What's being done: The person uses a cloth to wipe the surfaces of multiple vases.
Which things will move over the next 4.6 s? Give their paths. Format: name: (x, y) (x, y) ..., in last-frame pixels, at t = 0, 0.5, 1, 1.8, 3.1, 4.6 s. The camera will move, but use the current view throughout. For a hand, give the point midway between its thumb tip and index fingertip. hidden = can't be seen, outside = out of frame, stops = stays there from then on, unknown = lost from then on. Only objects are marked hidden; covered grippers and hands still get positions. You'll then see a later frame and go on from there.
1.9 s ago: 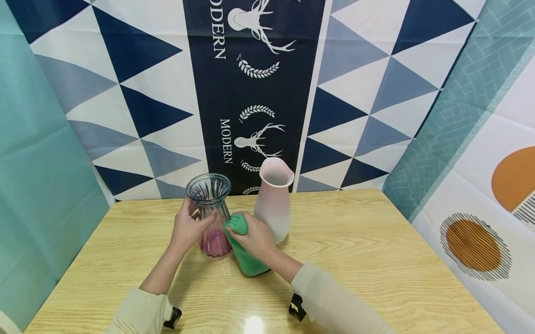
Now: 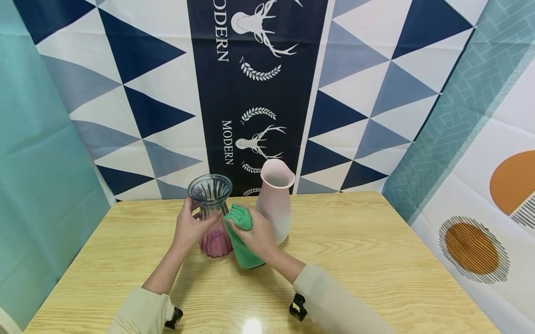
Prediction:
green cloth: (243, 239) (240, 229) (239, 233) (245, 246) (250, 258) (243, 243)
right hand: (241, 213) (239, 204) (236, 207) (240, 220) (242, 231) (239, 217)

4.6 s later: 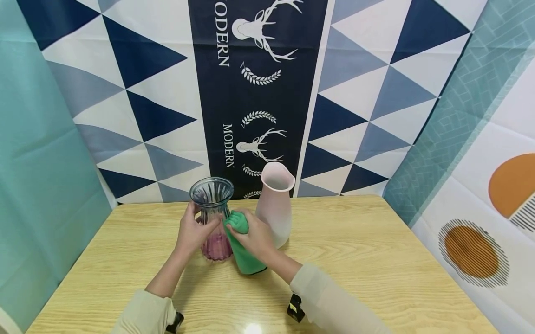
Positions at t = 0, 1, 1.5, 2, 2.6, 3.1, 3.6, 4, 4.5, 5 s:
green cloth: (243, 245) (251, 263) (245, 240) (241, 239) (248, 254) (250, 263) (254, 259) (268, 252) (292, 243) (308, 230)
left hand: (220, 207) (221, 206) (221, 207) (221, 207) (221, 207) (221, 207) (216, 205) (210, 208) (218, 215) (241, 218)
right hand: (239, 219) (243, 237) (243, 214) (238, 213) (241, 229) (241, 239) (247, 232) (262, 224) (290, 213) (311, 201)

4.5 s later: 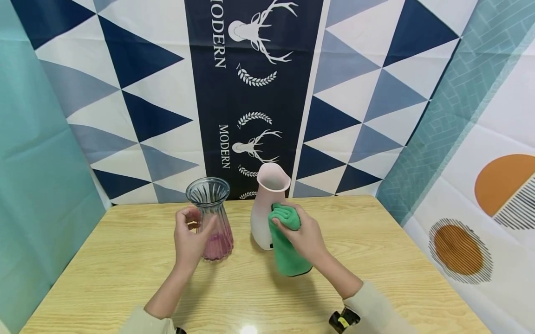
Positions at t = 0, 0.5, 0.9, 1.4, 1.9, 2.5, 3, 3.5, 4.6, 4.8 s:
green cloth: (288, 242) (304, 229) (307, 223) (298, 219) (292, 221) (292, 225) (293, 236) (296, 248) (299, 232) (299, 223)
left hand: (215, 215) (238, 218) (255, 212) (266, 199) (275, 198) stops
right hand: (286, 213) (307, 200) (311, 195) (304, 192) (297, 194) (295, 202) (295, 212) (296, 226) (303, 210) (303, 201)

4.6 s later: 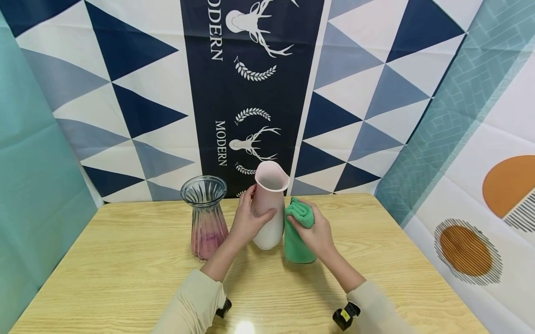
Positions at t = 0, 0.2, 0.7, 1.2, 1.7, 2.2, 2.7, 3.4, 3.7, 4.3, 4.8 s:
green cloth: (298, 233) (298, 223) (295, 216) (295, 221) (296, 234) (299, 245) (301, 233) (296, 215) (295, 222) (296, 237) (298, 244)
right hand: (302, 209) (303, 201) (298, 193) (297, 198) (297, 213) (297, 224) (301, 211) (299, 192) (298, 199) (298, 216) (298, 221)

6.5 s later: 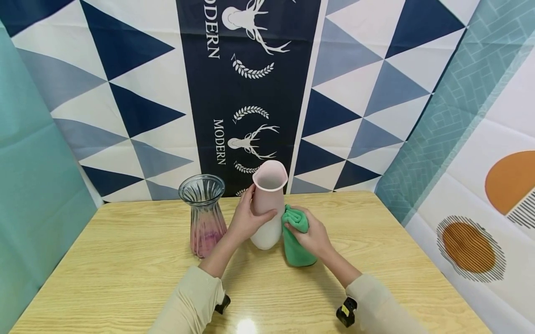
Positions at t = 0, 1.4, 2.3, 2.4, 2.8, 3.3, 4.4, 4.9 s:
green cloth: (297, 238) (295, 223) (299, 239) (300, 238) (301, 221) (297, 211) (298, 233) (299, 241)
right hand: (297, 216) (297, 200) (299, 217) (299, 215) (304, 197) (299, 187) (298, 210) (298, 218)

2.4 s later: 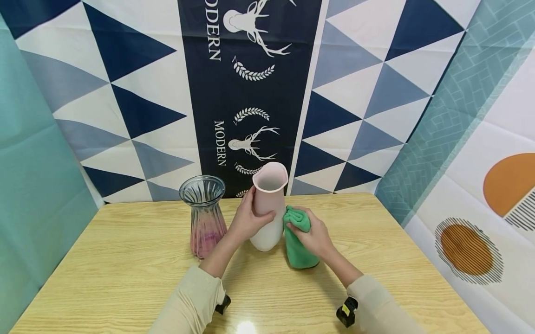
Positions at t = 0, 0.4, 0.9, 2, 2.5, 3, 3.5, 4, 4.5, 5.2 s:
green cloth: (299, 238) (300, 223) (297, 212) (298, 234) (299, 242) (300, 228) (296, 215) (296, 221) (297, 228) (299, 239)
right hand: (299, 216) (304, 199) (299, 188) (298, 211) (297, 219) (303, 205) (301, 191) (298, 197) (297, 205) (298, 217)

